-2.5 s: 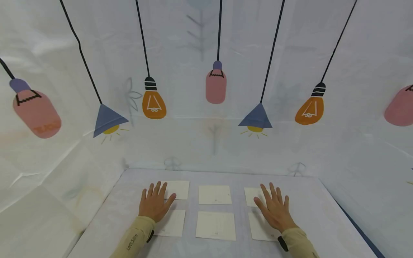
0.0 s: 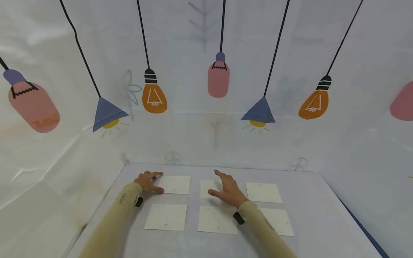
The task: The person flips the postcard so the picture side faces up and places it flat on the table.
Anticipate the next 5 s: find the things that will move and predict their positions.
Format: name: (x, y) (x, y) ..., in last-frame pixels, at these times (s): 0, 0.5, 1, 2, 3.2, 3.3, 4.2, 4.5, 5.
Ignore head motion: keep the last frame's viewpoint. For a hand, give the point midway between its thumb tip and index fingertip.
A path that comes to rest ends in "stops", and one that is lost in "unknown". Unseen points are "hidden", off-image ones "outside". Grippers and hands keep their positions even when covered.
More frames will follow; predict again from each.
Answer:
right hand: (212, 183) (192, 181) (186, 183) (185, 185) (187, 180) (187, 178) (184, 179) (184, 179) (181, 182)

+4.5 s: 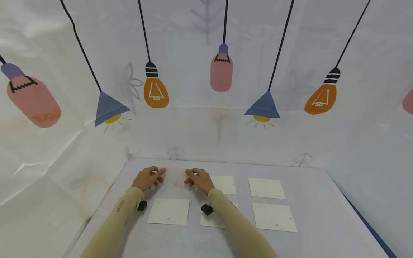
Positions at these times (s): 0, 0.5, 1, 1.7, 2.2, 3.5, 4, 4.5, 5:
left hand: (161, 173) (160, 175) (160, 179) (162, 185) (163, 187) (162, 190) (166, 186) (181, 182) (195, 183)
right hand: (186, 175) (183, 178) (184, 180) (184, 187) (185, 189) (186, 191) (189, 188) (202, 182) (216, 185)

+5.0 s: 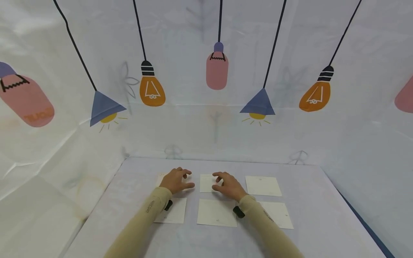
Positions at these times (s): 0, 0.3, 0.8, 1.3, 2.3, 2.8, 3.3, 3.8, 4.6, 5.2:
left hand: (192, 182) (198, 182) (201, 183) (201, 181) (202, 180) (205, 183) (205, 183) (204, 180) (203, 175) (204, 174)
right hand: (213, 183) (222, 181) (229, 182) (228, 184) (229, 185) (229, 185) (228, 183) (230, 181) (230, 180) (232, 173)

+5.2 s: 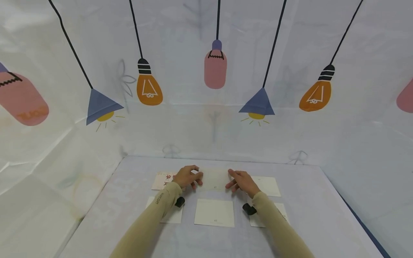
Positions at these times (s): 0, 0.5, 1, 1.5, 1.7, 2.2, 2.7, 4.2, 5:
left hand: (202, 174) (203, 175) (202, 177) (203, 179) (203, 180) (204, 185) (205, 187) (203, 185) (218, 180)
right hand: (230, 174) (229, 174) (228, 176) (228, 180) (229, 182) (229, 189) (229, 191) (246, 183) (275, 185)

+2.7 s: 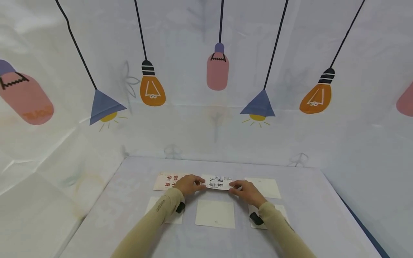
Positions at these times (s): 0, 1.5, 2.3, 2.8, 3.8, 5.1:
left hand: (206, 188) (204, 185) (219, 181) (227, 182) (245, 181) (252, 180)
right hand: (230, 191) (247, 183) (276, 186) (277, 188) (275, 188) (281, 186)

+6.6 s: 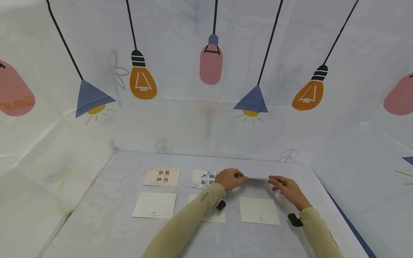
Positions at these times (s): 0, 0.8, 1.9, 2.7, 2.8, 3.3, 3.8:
left hand: (247, 180) (247, 189) (246, 188) (216, 185) (208, 184) (171, 192) (147, 201)
right hand: (272, 181) (271, 191) (270, 192) (249, 187) (245, 188) (221, 192) (196, 196)

